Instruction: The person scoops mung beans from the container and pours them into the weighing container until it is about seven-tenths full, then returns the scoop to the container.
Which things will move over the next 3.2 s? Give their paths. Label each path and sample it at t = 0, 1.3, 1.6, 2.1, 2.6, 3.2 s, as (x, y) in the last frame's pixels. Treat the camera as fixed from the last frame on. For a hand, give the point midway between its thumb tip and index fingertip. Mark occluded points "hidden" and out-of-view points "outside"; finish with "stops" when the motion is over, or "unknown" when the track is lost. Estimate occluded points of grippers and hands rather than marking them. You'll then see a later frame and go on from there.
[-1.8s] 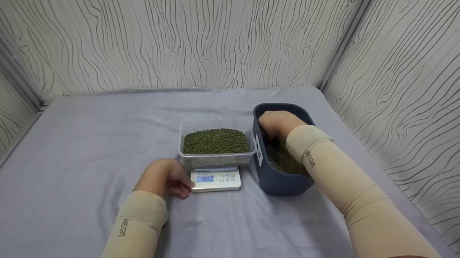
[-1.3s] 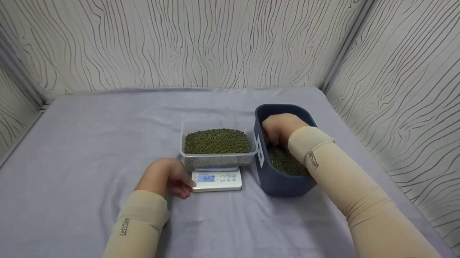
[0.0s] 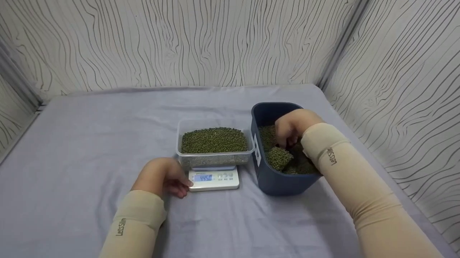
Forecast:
black plastic scoop: (281, 156) (286, 143) (288, 138) (291, 131) (294, 127) (295, 123)
right hand: (289, 151) (301, 137) (302, 134) (305, 130) (308, 128) (310, 126)

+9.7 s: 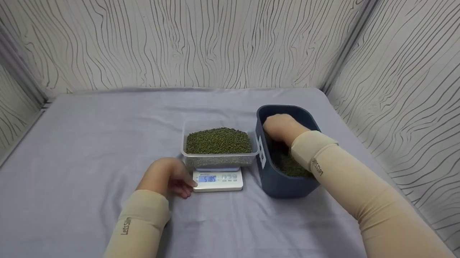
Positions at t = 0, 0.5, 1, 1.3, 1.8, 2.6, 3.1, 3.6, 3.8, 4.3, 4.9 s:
black plastic scoop: (277, 145) (281, 153) (284, 162) (284, 163) (286, 162) (290, 153) (292, 145) (294, 136) (295, 135) (297, 131) (301, 128)
right hand: (279, 140) (286, 145) (289, 156) (289, 160) (292, 161) (302, 150) (307, 140) (310, 130) (312, 129) (315, 130) (317, 132)

